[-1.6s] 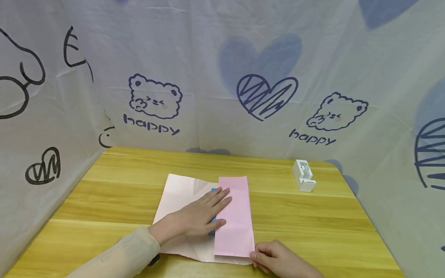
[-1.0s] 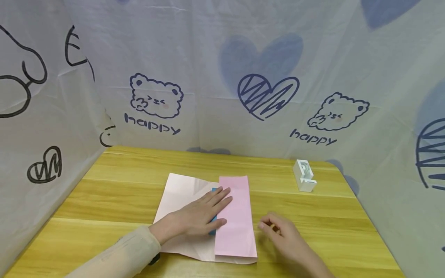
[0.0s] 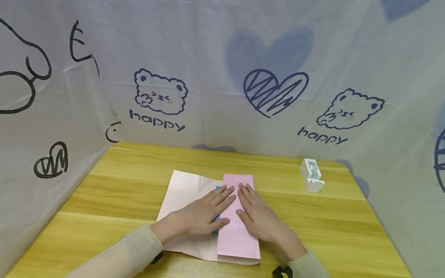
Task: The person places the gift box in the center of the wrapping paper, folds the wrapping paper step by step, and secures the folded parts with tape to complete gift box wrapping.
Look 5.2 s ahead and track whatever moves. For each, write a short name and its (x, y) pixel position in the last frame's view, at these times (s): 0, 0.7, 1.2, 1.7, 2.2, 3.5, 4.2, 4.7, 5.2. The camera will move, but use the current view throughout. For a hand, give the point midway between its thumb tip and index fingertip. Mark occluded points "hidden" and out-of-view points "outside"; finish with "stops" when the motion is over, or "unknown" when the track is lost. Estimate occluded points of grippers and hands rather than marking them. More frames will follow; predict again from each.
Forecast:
pink wrapping paper: (211, 218) (209, 218) (207, 218) (209, 219) (210, 218) (231, 214) (231, 218) stops
left hand: (230, 203) (196, 181) (173, 189) (177, 190) (182, 185) (215, 171) (228, 171) (238, 177) (238, 184)

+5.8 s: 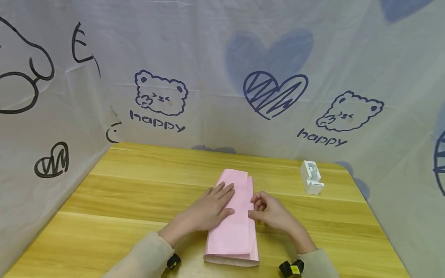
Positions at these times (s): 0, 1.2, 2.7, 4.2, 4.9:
left hand: (233, 196) (234, 197) (223, 170) (219, 168) (212, 176)
right hand: (247, 205) (239, 194) stops

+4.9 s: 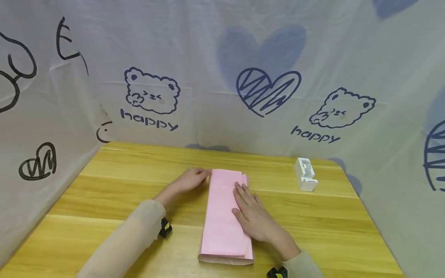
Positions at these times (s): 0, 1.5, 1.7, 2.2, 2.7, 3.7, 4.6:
left hand: (206, 175) (211, 171) (212, 173) (212, 177) (210, 181) (205, 219) (203, 225)

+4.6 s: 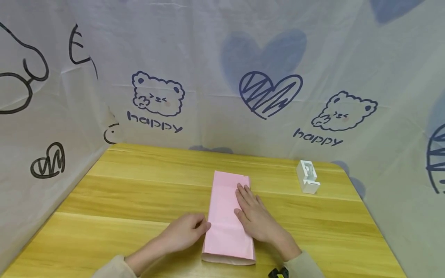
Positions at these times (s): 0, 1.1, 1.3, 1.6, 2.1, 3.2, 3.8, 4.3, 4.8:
left hand: (206, 224) (207, 234) (207, 237) (207, 240) (206, 245) (219, 200) (235, 203) (238, 204) unknown

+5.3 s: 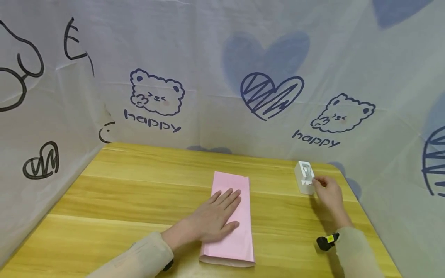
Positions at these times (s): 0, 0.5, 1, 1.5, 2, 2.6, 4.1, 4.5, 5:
piece of clear tape: hidden hidden hidden (311, 183) (309, 187) (309, 189) (308, 194) (298, 193) (268, 197)
right hand: (308, 176) (306, 179) (304, 178) (308, 180) (305, 185) (305, 186) (302, 195) (293, 193) (265, 194)

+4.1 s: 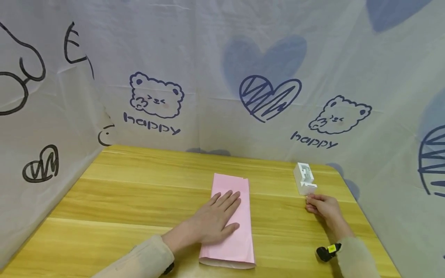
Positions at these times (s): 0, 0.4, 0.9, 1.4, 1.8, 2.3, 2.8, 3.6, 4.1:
piece of clear tape: (307, 195) (298, 194) (267, 198) (247, 204) stops
right hand: (301, 196) (292, 194) (265, 195) (246, 201) (244, 203) (245, 204) (244, 201) (247, 202) (249, 205)

